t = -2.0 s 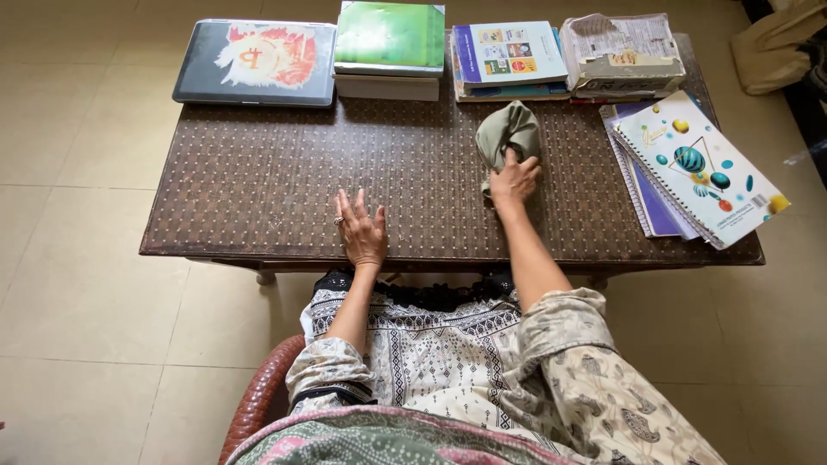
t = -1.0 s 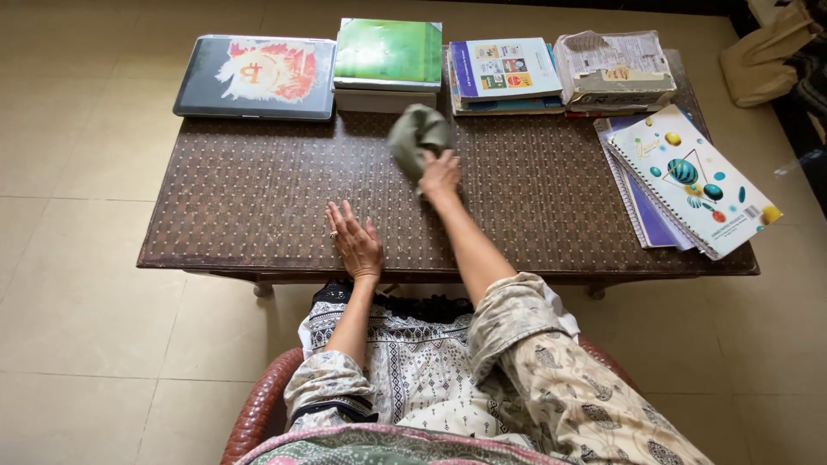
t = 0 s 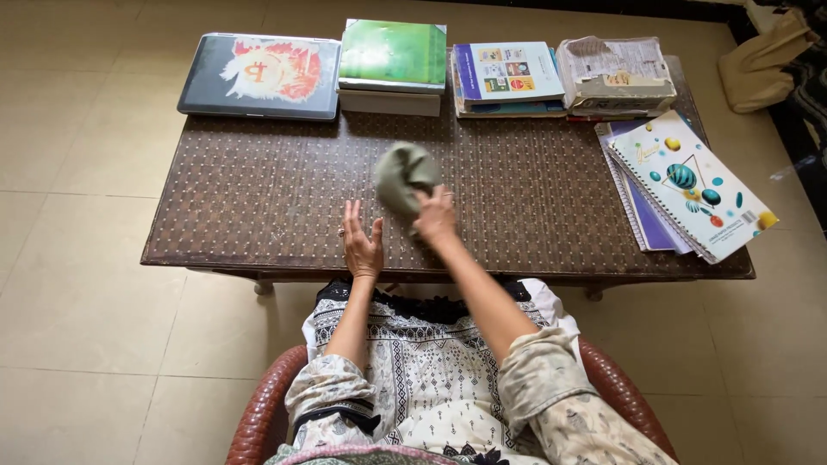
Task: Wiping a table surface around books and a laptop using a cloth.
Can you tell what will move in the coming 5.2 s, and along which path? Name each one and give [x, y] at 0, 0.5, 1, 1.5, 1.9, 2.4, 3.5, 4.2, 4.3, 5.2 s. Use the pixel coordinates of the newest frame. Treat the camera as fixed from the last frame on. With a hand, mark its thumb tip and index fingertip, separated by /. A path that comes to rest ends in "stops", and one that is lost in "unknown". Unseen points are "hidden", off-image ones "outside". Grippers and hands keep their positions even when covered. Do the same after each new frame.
olive green cloth: [406, 177] [356, 194] [248, 209] [398, 162] [324, 167] [376, 204] [319, 195] [425, 213] [441, 237] [447, 223]
left hand: [379, 217]/[355, 198] [411, 206]/[373, 172] [285, 215]/[247, 183] [415, 197]/[410, 151] [337, 202]/[332, 155] [385, 241]/[388, 194] [332, 231]/[327, 185] [413, 241]/[432, 213] [416, 258]/[438, 233] [436, 252]/[459, 226]
right hand: [420, 221]/[416, 190] [372, 242]/[375, 226] [394, 237]/[391, 229] [400, 237]/[401, 236] [410, 235]/[405, 234] [446, 198]/[442, 192] [357, 439]/[330, 425] [400, 403]/[366, 402] [368, 244]/[357, 223] [471, 227]/[470, 220]

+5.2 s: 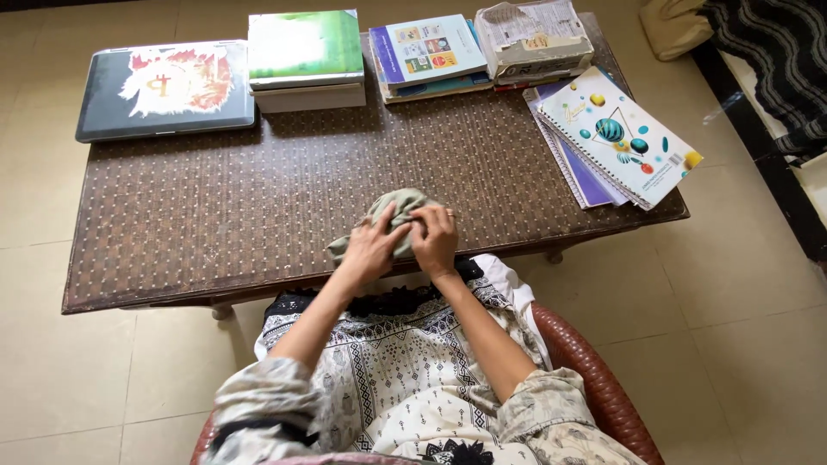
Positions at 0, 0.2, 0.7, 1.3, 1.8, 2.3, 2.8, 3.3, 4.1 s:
olive green cloth: [394, 220] [335, 227] [348, 196] [291, 157] [388, 126] [302, 147] [360, 154] [282, 205] [156, 231]
left hand: [389, 250]/[408, 221] [325, 264]/[343, 232] [350, 238]/[358, 193] [290, 193]/[295, 152] [378, 138]/[388, 124] [303, 151]/[273, 154] [353, 157]/[325, 174] [278, 238]/[284, 214] [179, 269]/[159, 232]
right hand: [418, 220]/[416, 214] [359, 242]/[350, 216] [369, 213]/[364, 182] [398, 235]/[391, 211] [402, 234]/[397, 209] [405, 236]/[399, 210] [426, 211]/[440, 187] [420, 212]/[429, 195] [425, 209]/[428, 195]

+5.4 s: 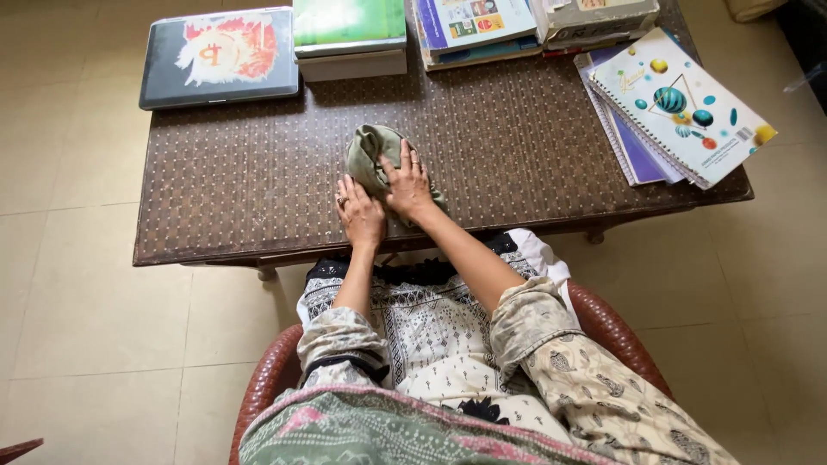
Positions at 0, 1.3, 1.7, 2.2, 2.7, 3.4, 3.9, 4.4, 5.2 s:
olive green cloth: [382, 165] [525, 88] [377, 118] [509, 88] [386, 123] [514, 137] [362, 134] [454, 96] [482, 130]
left hand: [374, 198]/[354, 177] [375, 195]/[364, 174] [374, 195]/[363, 175] [375, 193]/[364, 173] [364, 184]/[331, 168] [353, 183]/[327, 169] [355, 181]/[332, 168] [351, 180]/[316, 170] [342, 184]/[313, 175]
right hand: [389, 192]/[384, 153] [519, 105]/[547, 89] [389, 136]/[395, 111] [508, 116]/[515, 89] [404, 149]/[422, 116] [507, 162]/[530, 141] [393, 157]/[370, 134] [447, 117]/[458, 96] [490, 173]/[487, 138]

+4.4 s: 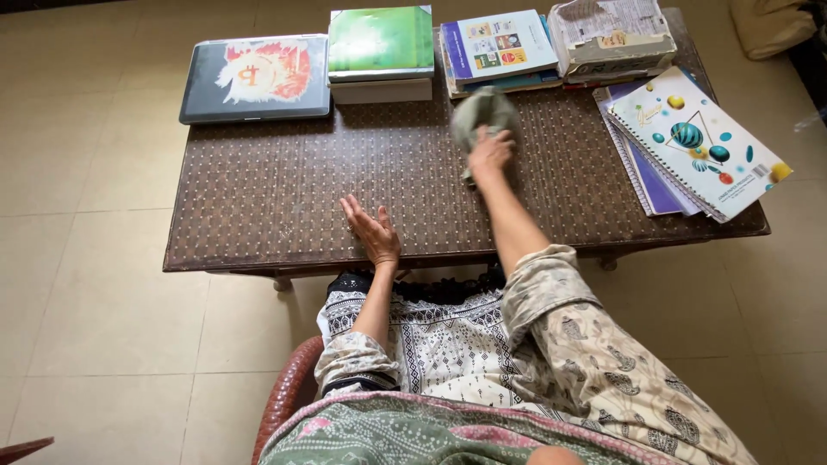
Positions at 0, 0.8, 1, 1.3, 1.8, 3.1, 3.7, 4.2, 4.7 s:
olive green cloth: [483, 123] [513, 158] [508, 158] [370, 199] [538, 147] [426, 176] [273, 195] [449, 157] [266, 198]
left hand: [380, 204]/[346, 193] [371, 208]/[342, 197] [374, 208]/[341, 198] [371, 210]/[340, 200] [379, 203]/[355, 191] [431, 201]/[433, 169] [302, 193]/[254, 178] [440, 173]/[459, 147] [280, 226]/[262, 190]
right hand: [475, 143]/[488, 122] [518, 201]/[517, 167] [501, 194]/[508, 165] [393, 230]/[379, 208] [529, 180]/[543, 150] [444, 215]/[465, 190] [422, 221]/[431, 205] [436, 212]/[458, 192] [440, 210]/[450, 193]

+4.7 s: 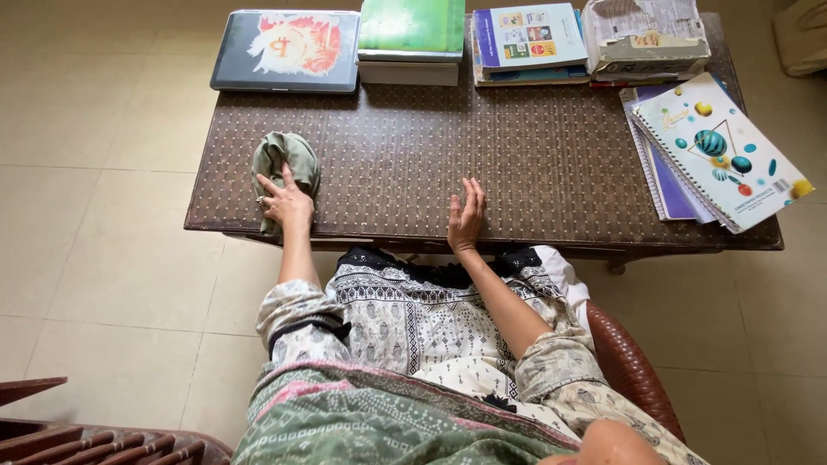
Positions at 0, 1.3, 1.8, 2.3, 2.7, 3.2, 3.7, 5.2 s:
olive green cloth: [286, 169] [455, 212] [321, 166] [365, 154] [503, 193] [352, 170] [487, 179] [461, 180]
left hand: [298, 198]/[282, 161] [446, 235]/[469, 211] [314, 167]/[288, 159] [364, 150]/[330, 148] [490, 213]/[515, 193] [344, 195]/[351, 166] [475, 208]/[486, 177] [431, 240]/[427, 202]
right hand: [456, 193]/[466, 177] [482, 189]/[486, 177] [475, 225]/[485, 201] [478, 219]/[491, 198] [531, 191]/[549, 180] [513, 206]/[527, 199] [495, 203]/[512, 198] [531, 164]/[535, 145]

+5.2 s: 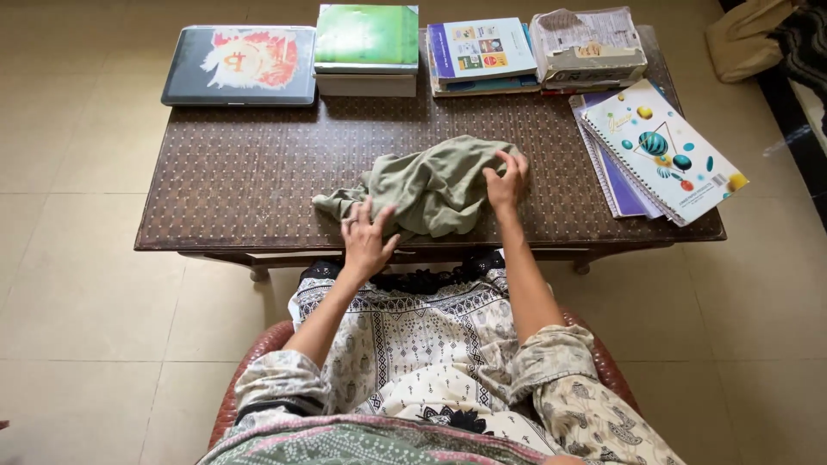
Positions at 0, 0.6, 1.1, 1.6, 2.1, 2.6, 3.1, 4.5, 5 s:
olive green cloth: [426, 186] [414, 172] [528, 143] [353, 151] [530, 149] [397, 201] [412, 191] [398, 186] [373, 175]
left hand: [400, 245]/[395, 208] [403, 240]/[397, 208] [391, 218]/[377, 190] [384, 218]/[372, 203] [383, 214]/[371, 191] [363, 201]/[331, 184] [369, 203]/[340, 186] [364, 194]/[346, 182] [417, 195]/[383, 157]
right hand: [492, 170]/[495, 152] [399, 201]/[408, 164] [498, 151]/[541, 122] [366, 178]/[343, 151] [517, 168]/[525, 136] [417, 197]/[421, 162] [381, 230]/[410, 181] [401, 218]/[413, 178] [428, 215]/[435, 194]

